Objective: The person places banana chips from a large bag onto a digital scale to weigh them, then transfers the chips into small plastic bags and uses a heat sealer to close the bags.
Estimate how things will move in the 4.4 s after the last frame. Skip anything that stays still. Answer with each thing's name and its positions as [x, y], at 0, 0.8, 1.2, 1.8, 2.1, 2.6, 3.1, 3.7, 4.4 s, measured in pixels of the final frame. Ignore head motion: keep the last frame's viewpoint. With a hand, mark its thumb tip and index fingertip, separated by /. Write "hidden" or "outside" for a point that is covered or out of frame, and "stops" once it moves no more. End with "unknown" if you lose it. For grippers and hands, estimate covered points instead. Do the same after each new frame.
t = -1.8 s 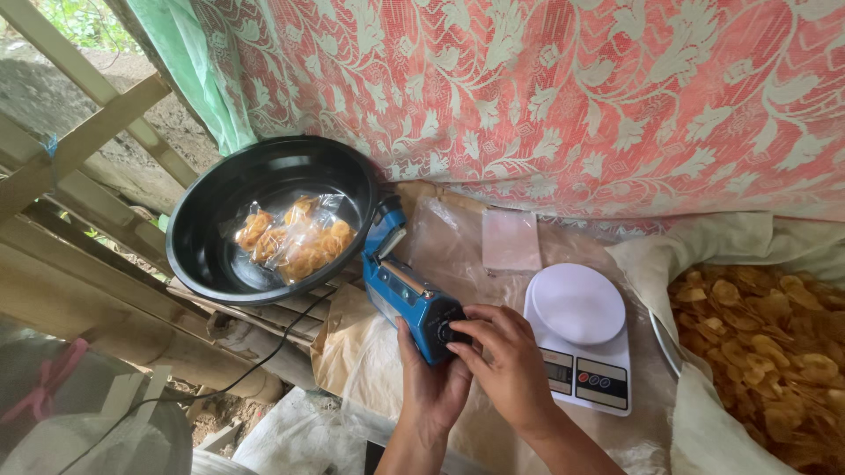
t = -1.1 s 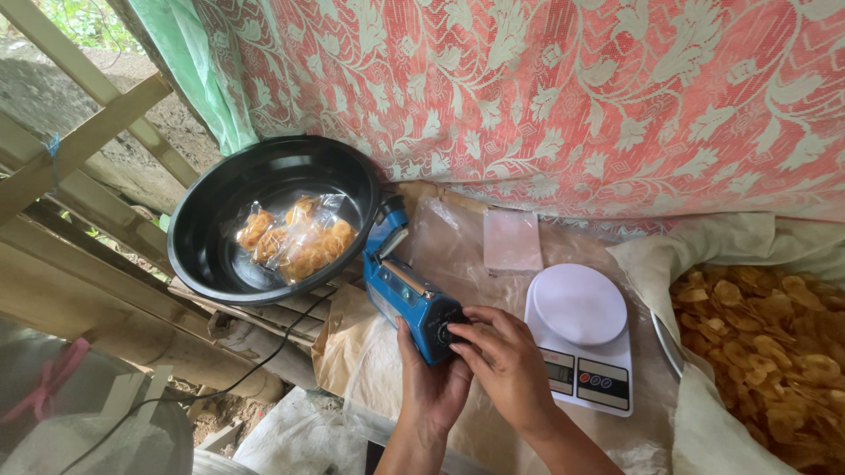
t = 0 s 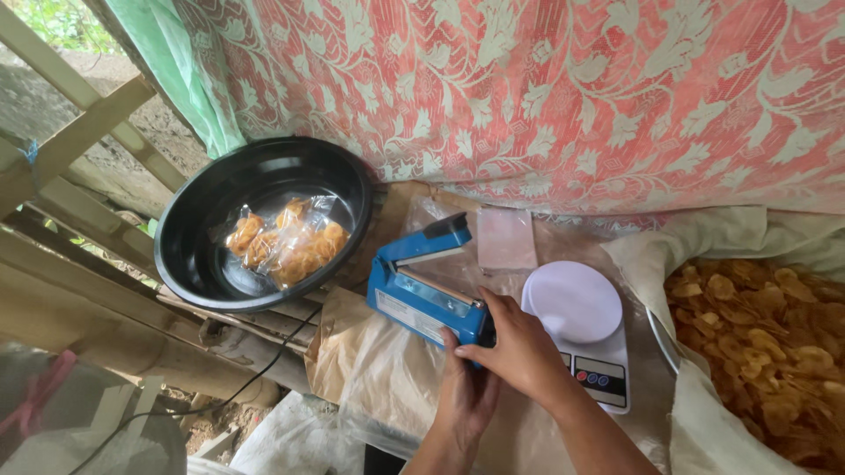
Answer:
small clear plastic bag: hidden hidden hidden hidden [506, 233] [507, 242] [516, 256] [500, 317] [471, 317]
left hand: [442, 333]/[481, 315] [360, 347]/[351, 330] [386, 367]/[372, 347] [479, 369]/[484, 349] [500, 371]/[507, 354] [503, 375]/[512, 359] [485, 361]/[490, 346] [488, 335]/[485, 322] [484, 340]/[446, 305]
right hand: [460, 354]/[487, 286] [468, 325]/[467, 268] [503, 325]/[515, 273] [612, 283]/[612, 279] [518, 270]/[505, 267] [512, 273]/[511, 272] [531, 280]/[532, 278] [560, 287]/[543, 274] [519, 284]/[530, 261]

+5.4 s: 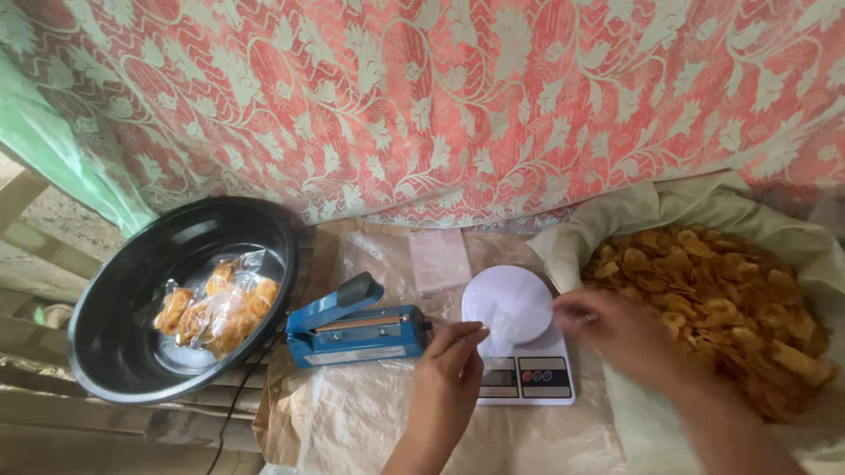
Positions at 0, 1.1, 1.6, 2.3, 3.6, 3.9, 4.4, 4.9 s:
small clear plastic bag: [499, 325] [533, 329] [534, 322] [526, 312] [523, 301] stops
small banana chip: hidden [522, 312] [540, 313] hidden [516, 313] [519, 311] stops
left hand: [474, 355]/[486, 334] [514, 326]/[521, 300] [534, 328]/[537, 299] [516, 313]/[518, 285] [515, 306]/[516, 277] [512, 306]/[514, 276] [521, 305]/[523, 275] [519, 308]/[521, 279]
right hand: [563, 325]/[559, 312] [537, 312]/[534, 298] [556, 321]/[542, 307] [694, 285]/[692, 276] [703, 287]/[693, 272] [641, 308]/[643, 274] [659, 270]/[663, 231] [719, 244]/[729, 231]

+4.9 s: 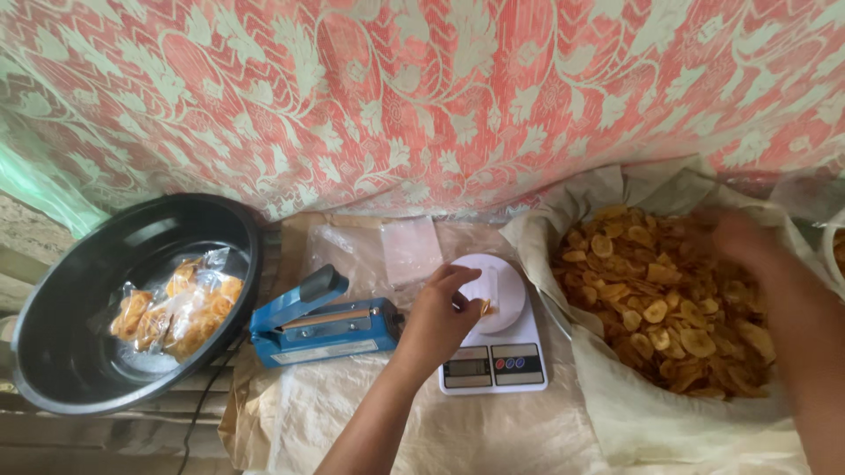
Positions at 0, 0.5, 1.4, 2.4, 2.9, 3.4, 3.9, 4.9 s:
small clear plastic bag: [485, 296] [484, 299] [502, 294] [493, 292] [483, 286] stops
handful of banana chips: hidden [658, 282] [593, 247] [505, 268] [483, 285] [485, 296] [481, 285] [481, 285]
left hand: [480, 303]/[481, 273] [478, 307]/[478, 276] [495, 301]/[502, 268] [483, 286]/[494, 259] [470, 279]/[484, 257] [443, 268]/[468, 264] [455, 284]/[477, 274] [462, 336]/[475, 316]
right hand: [675, 226]/[684, 211] [639, 302]/[638, 270] [598, 263]/[602, 259] [515, 275]/[496, 256] [498, 278]/[473, 258] [501, 280]/[500, 267] [514, 299]/[513, 299] [663, 318]/[659, 286]

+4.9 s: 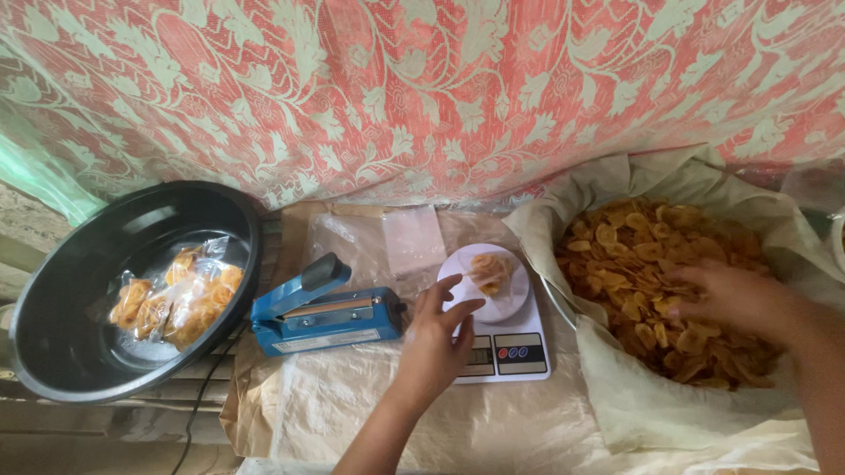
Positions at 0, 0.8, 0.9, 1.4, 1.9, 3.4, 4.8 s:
few banana chips: hidden [662, 308] [661, 310] [645, 277] [487, 294] stops
left hand: [467, 324]/[480, 304] [472, 323]/[482, 304] [472, 325]/[484, 306] [465, 323]/[479, 300] [450, 330]/[461, 311] [473, 324]/[475, 293] [463, 309]/[472, 287]
right hand: [670, 308]/[667, 275] [672, 331]/[667, 302] [661, 324]/[658, 292] [650, 287]/[648, 271] [508, 305]/[492, 292] [692, 337]/[678, 309] [486, 296]/[497, 288]

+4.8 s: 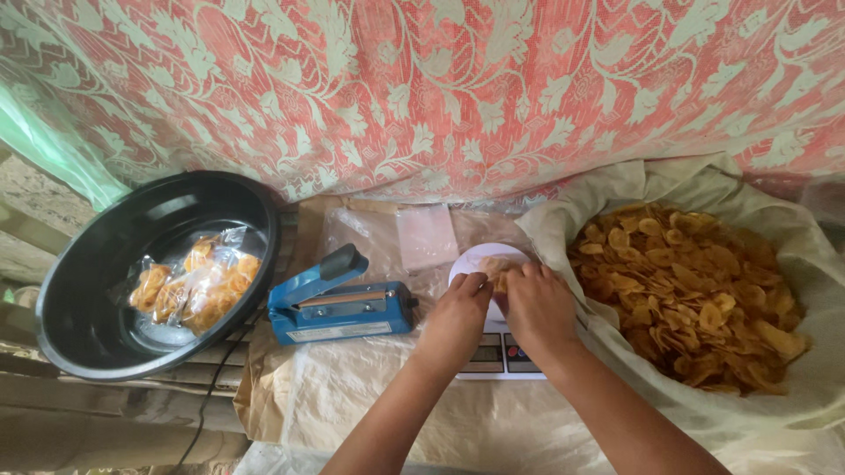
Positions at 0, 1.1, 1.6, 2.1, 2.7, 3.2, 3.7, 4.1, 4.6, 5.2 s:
small clear plastic bag: [496, 274] [502, 280] [502, 280] [502, 280] [502, 280] [506, 287] [513, 300] [500, 273] [501, 283] [501, 283]
handful of banana chips: [496, 270] [502, 274] [502, 274] [502, 274] [502, 274] [506, 282] [513, 304] [500, 273] stops
left hand: [480, 309]/[489, 287] [465, 334]/[487, 311] [454, 343]/[473, 318] [446, 356]/[462, 332] [436, 343]/[467, 313] [479, 322]/[479, 313] [466, 286]/[476, 274] [464, 291]/[469, 278] [448, 328]/[462, 304] [459, 343]/[482, 321]
right hand: [503, 297]/[513, 289] [615, 325]/[596, 306] [623, 324]/[630, 316] [531, 340]/[541, 330] [623, 449]/[616, 418] [531, 326]/[522, 312] [567, 293]/[548, 281] [544, 284]/[542, 279] [702, 348]/[697, 331] [649, 349]/[647, 318]

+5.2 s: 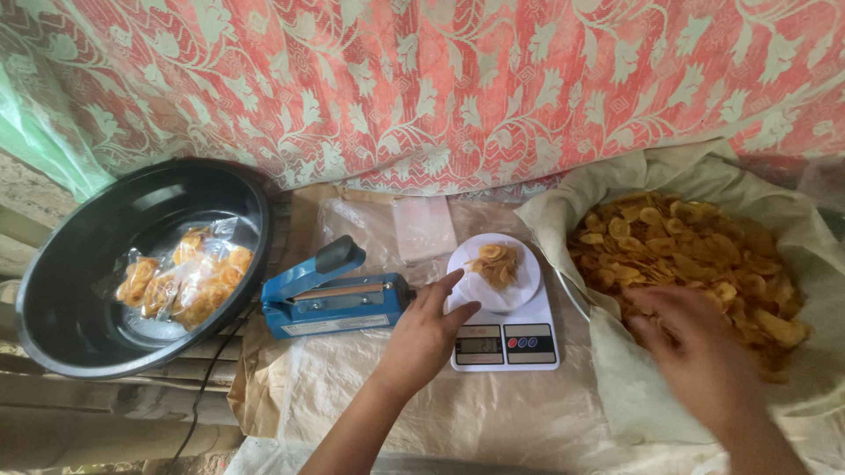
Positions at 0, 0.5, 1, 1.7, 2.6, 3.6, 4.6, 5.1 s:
small clear plastic bag: [495, 269] [495, 269] [495, 269] [495, 269] [495, 269] [495, 269] [495, 269] [468, 317]
handful of banana chips: [495, 264] [495, 264] [495, 264] [495, 264] [495, 264] [495, 264] [495, 264] [468, 321]
banana chip piece: hidden hidden hidden [522, 386] [494, 321] hidden hidden hidden
left hand: [453, 327]/[474, 305] [463, 321]/[483, 299] [454, 335]/[477, 312] [439, 333]/[455, 311] [443, 342]/[460, 318] [431, 345]/[447, 325] [448, 334]/[473, 303] [427, 299]/[427, 290]
right hand: [638, 326]/[636, 296] [592, 293]/[579, 279] [627, 271]/[636, 259] [533, 389]/[525, 378] [505, 343]/[507, 327] [587, 340]/[592, 321] [568, 348]/[553, 322] [513, 323]/[506, 311]

